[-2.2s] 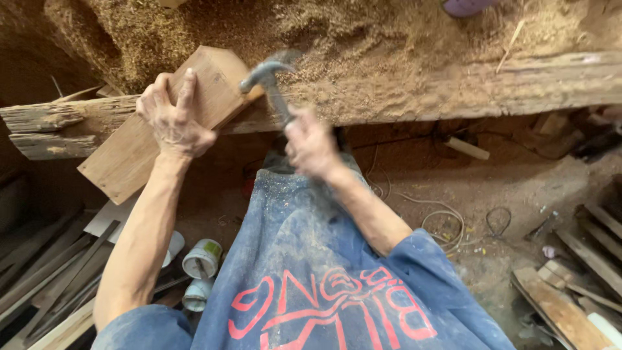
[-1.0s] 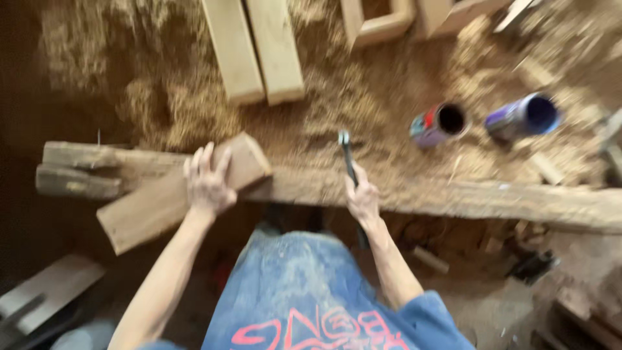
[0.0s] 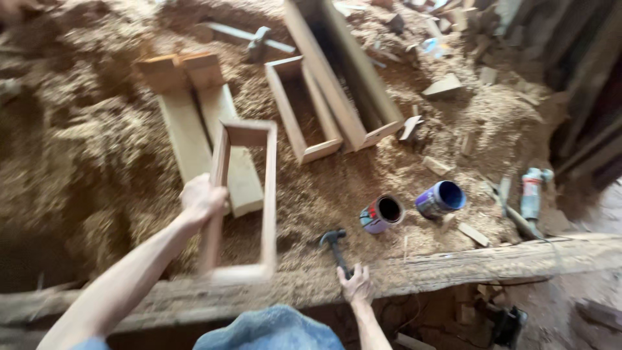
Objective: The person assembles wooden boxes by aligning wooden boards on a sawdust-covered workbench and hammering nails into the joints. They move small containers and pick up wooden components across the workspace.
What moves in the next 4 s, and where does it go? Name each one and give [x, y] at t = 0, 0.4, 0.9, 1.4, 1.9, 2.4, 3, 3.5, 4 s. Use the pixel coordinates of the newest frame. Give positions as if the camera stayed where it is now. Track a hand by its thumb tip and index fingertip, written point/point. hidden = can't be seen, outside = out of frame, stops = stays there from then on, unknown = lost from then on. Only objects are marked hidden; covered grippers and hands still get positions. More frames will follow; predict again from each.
claw hammer: [345, 270] [357, 273] [352, 276] [355, 276] [345, 279] [316, 288] [316, 294] [314, 289] [315, 285]
brown wooden box frame: [241, 199] [326, 87] [268, 155] stops
pale L-shaped wooden piece: [225, 131] [225, 131] [225, 131] [226, 137] [234, 213] [199, 322] [175, 322] [82, 334] [139, 319]
left hand: [222, 189]/[217, 186] [316, 111]/[306, 113] [269, 170]/[232, 152] [264, 181]/[228, 157] [241, 268]/[229, 232] outside/[179, 348] outside/[162, 335] [173, 316]/[117, 341] [196, 318]/[159, 342]
right hand: [338, 269]/[353, 271] [351, 269]/[363, 275] [345, 273]/[357, 279] [347, 273]/[361, 279] [337, 276]/[350, 280] [309, 286]/[322, 290] [307, 289]/[321, 292] [304, 282]/[319, 287] [307, 282]/[320, 286]

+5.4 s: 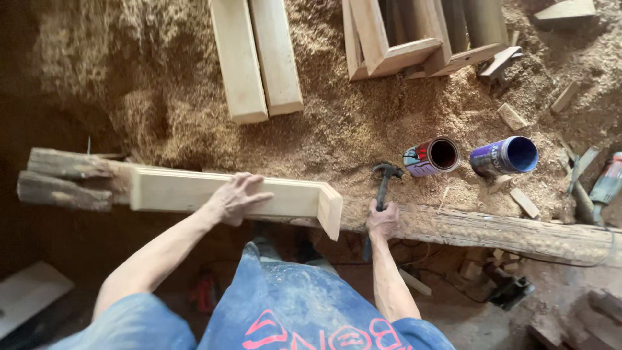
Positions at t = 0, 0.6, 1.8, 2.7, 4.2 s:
claw hammer: [379, 204] [380, 213] [365, 213] [344, 218] [355, 215]
pale L-shaped wooden piece: [233, 196] [188, 249] stops
pale L-shaped wooden piece: [275, 53] [275, 53] [264, 45] [181, 195] [205, 205]
left hand: [234, 213]/[270, 188] [277, 180]/[290, 154] [260, 112]/[270, 95] [251, 231]/[249, 228] [261, 259]/[249, 252]
right hand: [373, 200]/[383, 208] [375, 205]/[387, 213] [360, 201]/[370, 209] [296, 207]/[296, 198] [365, 222]/[363, 219]

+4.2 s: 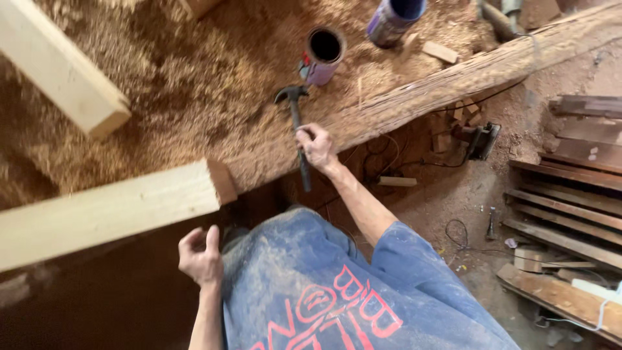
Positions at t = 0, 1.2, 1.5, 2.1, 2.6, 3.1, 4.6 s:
claw hammer: [298, 133] [327, 137] stops
pale L-shaped wooden piece: [112, 211] [127, 211] [115, 208] [99, 187] [112, 182] [123, 174] [92, 228]
left hand: [213, 227]/[199, 227] [240, 167]/[216, 168] [225, 159]/[215, 170] [229, 151]/[216, 149] [154, 144]/[158, 154] [74, 179]/[100, 202] [247, 202]/[243, 193]
right hand: [299, 131]/[297, 131] [342, 77]/[343, 79] [343, 79]/[343, 81] [348, 80]/[346, 80] [353, 67]/[366, 69] [278, 91]/[282, 100] [244, 189]/[244, 176]

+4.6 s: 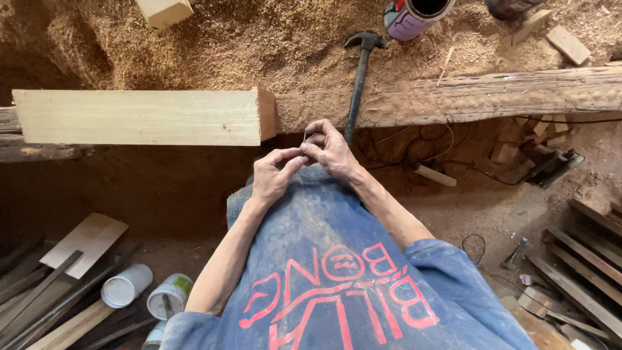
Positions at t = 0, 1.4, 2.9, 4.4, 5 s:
claw hammer: [360, 83] [390, 91] [367, 178] [356, 178] [359, 181]
pale L-shaped wooden piece: [141, 118] [141, 118] [141, 118] [156, 128] [155, 124]
steel nail: [302, 146] hidden [305, 129] [295, 135] [295, 135]
left hand: [302, 160]/[300, 149] [318, 112]/[316, 112] [318, 128]/[315, 125] [306, 105]/[304, 99] [302, 102]/[299, 98]
right hand: [303, 145]/[306, 131] [380, 96]/[391, 86] [364, 166]/[368, 154] [354, 163]/[361, 153] [357, 171]/[364, 158]

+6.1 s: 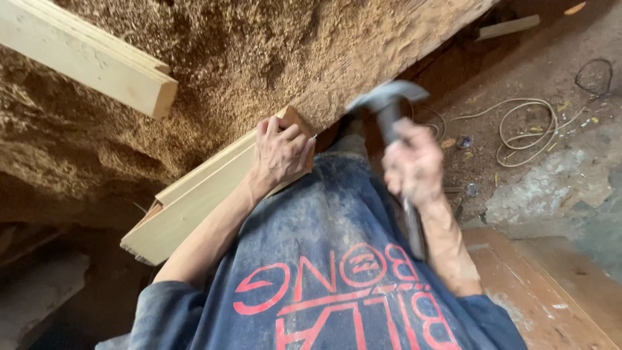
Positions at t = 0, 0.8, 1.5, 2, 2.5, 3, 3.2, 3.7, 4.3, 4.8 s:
claw hammer: [403, 160] [373, 89] [347, 74] stops
pale L-shaped wooden piece: [212, 199] [192, 198] [221, 203] [178, 226] stops
lilac and red tin can: hidden outside outside outside outside [367, 9] [355, 65] [394, 56] [399, 66] [378, 59]
left hand: [313, 139]/[301, 145] [294, 125]/[264, 118] [283, 136]/[266, 134] [264, 194]/[264, 196] [276, 204]/[278, 205] [392, 77]/[342, 42] [401, 61]/[367, 10] [411, 46]/[413, 5] [414, 90]/[424, 21] [395, 79]/[390, 11]
right hand: [388, 151]/[390, 129] [358, 82]/[362, 59] outside outside outside outside [422, 35]/[404, 35] [440, 42]/[419, 42] [428, 40]/[415, 32] [426, 35]/[420, 28]

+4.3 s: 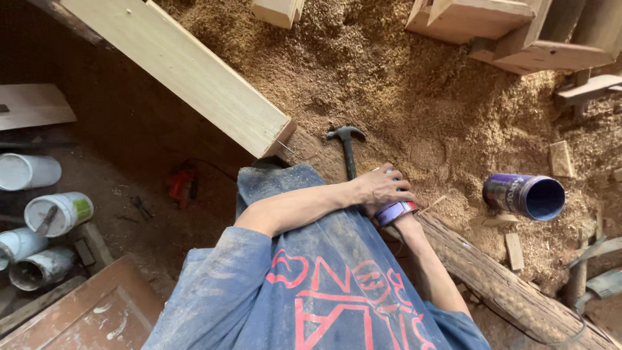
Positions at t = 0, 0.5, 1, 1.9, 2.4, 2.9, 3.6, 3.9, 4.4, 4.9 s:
claw hammer: [350, 165] [350, 165] [350, 165] [350, 165] [350, 165] [350, 165] [365, 164] [370, 172] [373, 180] [354, 176]
lilac and red tin can: [391, 202] [392, 188] [420, 181] [420, 179] [427, 172] [434, 141] [425, 143] stops
steel nail: hidden hidden [403, 185] [411, 184] [427, 175] [427, 169] [294, 112] [304, 121] [322, 123] [320, 124]
left hand: [369, 217]/[414, 201] [368, 202]/[409, 179] [385, 203]/[411, 163] [387, 202]/[412, 159] [395, 187]/[417, 148] [396, 160]/[399, 129] [301, 112]/[304, 111] [305, 121]/[304, 121] [326, 124]/[323, 121] [324, 125]/[323, 121]
right hand: [376, 202]/[375, 192] [383, 201]/[383, 195] [409, 193]/[405, 189] [411, 189]/[412, 185] [436, 177]/[431, 171] [419, 175]/[421, 168] [359, 167]/[370, 153] [363, 167]/[367, 159] [361, 175]/[363, 162] [350, 160]/[354, 137]

